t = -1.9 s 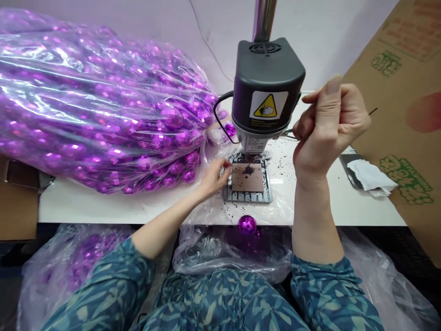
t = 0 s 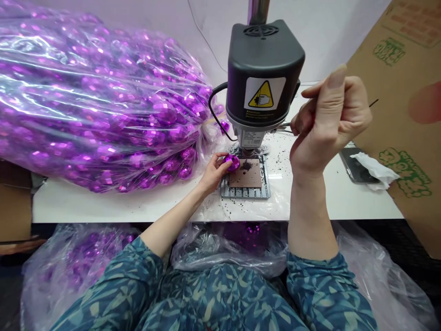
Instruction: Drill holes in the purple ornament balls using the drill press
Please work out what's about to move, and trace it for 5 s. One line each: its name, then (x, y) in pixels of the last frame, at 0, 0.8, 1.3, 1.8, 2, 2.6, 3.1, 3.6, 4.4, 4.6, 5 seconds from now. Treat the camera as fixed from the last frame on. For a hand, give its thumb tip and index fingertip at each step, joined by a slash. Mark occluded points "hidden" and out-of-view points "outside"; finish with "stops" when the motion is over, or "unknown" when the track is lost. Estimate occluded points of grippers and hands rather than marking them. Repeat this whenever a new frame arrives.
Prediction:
purple faceted ornament ball: (232, 163) (245, 168) (246, 170) (246, 169) (246, 169) (237, 230) hidden hidden hidden hidden hidden
purple faceted ornament ball: hidden hidden hidden hidden hidden hidden hidden (225, 132) (237, 162) (240, 164) (244, 167)
drill press feed lever: (292, 125) (293, 128) (290, 133) (288, 137) (287, 140) (292, 124) (292, 122) (294, 122) (293, 127) stops
left hand: (233, 160)/(227, 155) (247, 176)/(243, 161) (249, 178)/(244, 162) (249, 178)/(243, 163) (249, 178)/(243, 163) (244, 248)/(243, 225) unknown
right hand: (348, 68)/(301, 103) (360, 72)/(302, 104) (333, 107)/(299, 126) (315, 144)/(295, 143) (308, 155)/(289, 153) (342, 67)/(301, 101) (345, 69)/(301, 100) (342, 76)/(301, 105) (344, 78)/(302, 108) (345, 79)/(302, 109) (343, 81)/(301, 111)

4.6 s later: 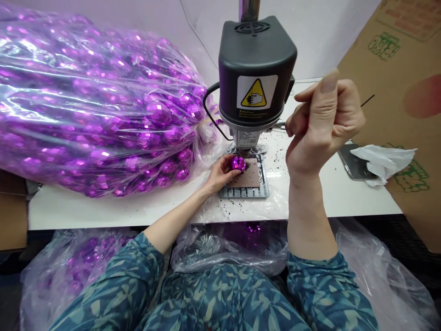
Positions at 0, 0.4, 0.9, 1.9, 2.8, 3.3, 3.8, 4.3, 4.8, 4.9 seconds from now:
purple faceted ornament ball: (238, 164) (242, 167) (244, 169) (244, 169) (239, 246) hidden hidden hidden hidden hidden
purple faceted ornament ball: hidden hidden hidden hidden hidden hidden (219, 138) (228, 169) (234, 169) (236, 167)
drill press feed lever: (287, 125) (287, 125) (288, 125) (282, 136) (287, 120) (288, 118) (289, 121) (286, 123) (290, 124) (289, 124)
left hand: (241, 171)/(236, 157) (245, 175)/(239, 160) (249, 177)/(241, 161) (249, 175)/(241, 162) (237, 199)/(236, 192) (221, 134)/(223, 128) (225, 145)/(224, 137) (226, 169)/(228, 157) (239, 173)/(236, 159) (240, 174)/(235, 157)
right hand: (338, 75)/(296, 106) (336, 77)/(296, 109) (336, 79)/(294, 111) (307, 147)/(289, 144) (333, 48)/(296, 88) (335, 48)/(297, 90) (336, 56)/(296, 99) (348, 60)/(298, 98) (358, 65)/(298, 99) (346, 65)/(297, 99)

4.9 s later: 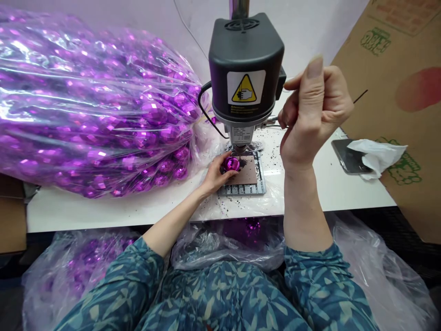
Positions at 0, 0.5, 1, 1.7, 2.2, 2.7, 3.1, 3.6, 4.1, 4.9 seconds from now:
purple faceted ornament ball: (233, 165) (239, 167) (240, 166) (240, 166) (241, 165) (246, 228) hidden hidden hidden hidden
drill press feed lever: (280, 119) (281, 119) (280, 122) (277, 131) (278, 133) (281, 114) (280, 113) (279, 111) (278, 112) (279, 116)
left hand: (238, 171)/(232, 154) (244, 176)/(239, 160) (246, 171)/(238, 158) (246, 171)/(238, 160) (246, 171)/(238, 159) (254, 243)/(253, 223) (217, 154)/(220, 152) unknown
right hand: (329, 58)/(287, 94) (321, 62)/(287, 95) (320, 76)/(284, 106) (302, 133)/(283, 135) (299, 137)/(279, 140) (335, 32)/(286, 81) (327, 32)/(289, 83) (323, 39)/(286, 89) (324, 51)/(286, 91) (333, 49)/(288, 93)

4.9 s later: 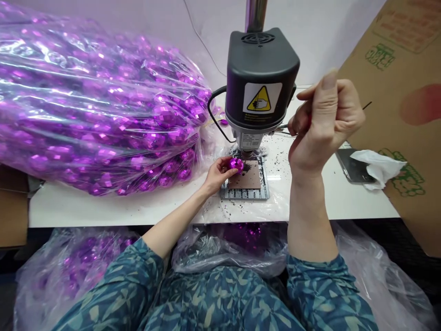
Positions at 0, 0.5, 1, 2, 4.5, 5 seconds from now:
purple faceted ornament ball: (236, 165) (242, 169) (245, 171) (245, 171) hidden hidden
drill press feed lever: (290, 126) (290, 127) (290, 129) (284, 139) (290, 125) (289, 125)
left hand: (238, 169)/(231, 158) (246, 178)/(240, 162) (250, 177)/(244, 164) (251, 177)/(243, 165) unknown
right hand: (348, 69)/(299, 104) (340, 71)/(298, 104) (341, 77)/(299, 109) (311, 152)/(292, 148) (339, 70)/(301, 105) (340, 71)/(302, 103)

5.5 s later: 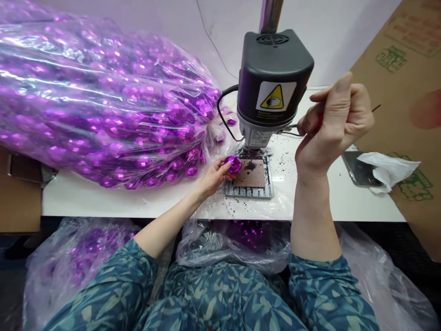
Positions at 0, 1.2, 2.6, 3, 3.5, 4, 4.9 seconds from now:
purple faceted ornament ball: (233, 165) (250, 169) (247, 180) (245, 236) hidden hidden hidden
purple faceted ornament ball: hidden hidden hidden hidden hidden (228, 140) (236, 168)
left hand: (232, 162)/(232, 159) (252, 176)/(248, 162) (253, 188)/(246, 174) (233, 177)/(236, 175) unknown
right hand: (355, 77)/(312, 105) (358, 82)/(309, 109) (348, 72)/(312, 102) (349, 76)/(312, 101) (351, 79)/(312, 104) (350, 86)/(310, 110) (356, 90)/(311, 114)

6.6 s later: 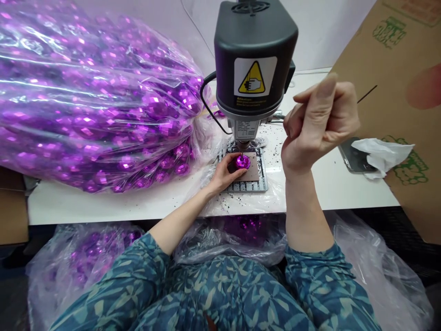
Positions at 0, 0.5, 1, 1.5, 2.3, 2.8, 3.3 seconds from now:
drill press feed lever: (285, 119) (283, 125) (282, 128) (288, 112) stops
left hand: (247, 170)/(241, 155) (247, 169)/(241, 155) (247, 169)/(241, 155) (247, 176)/(240, 164) (215, 145)/(214, 145) (211, 151)/(211, 147) (219, 148)/(225, 150)
right hand: (338, 79)/(295, 106) (317, 121)/(289, 127) (306, 141)/(286, 138) (351, 28)/(297, 82) (345, 30)/(300, 77) (343, 37)/(298, 82) (363, 34)/(298, 85)

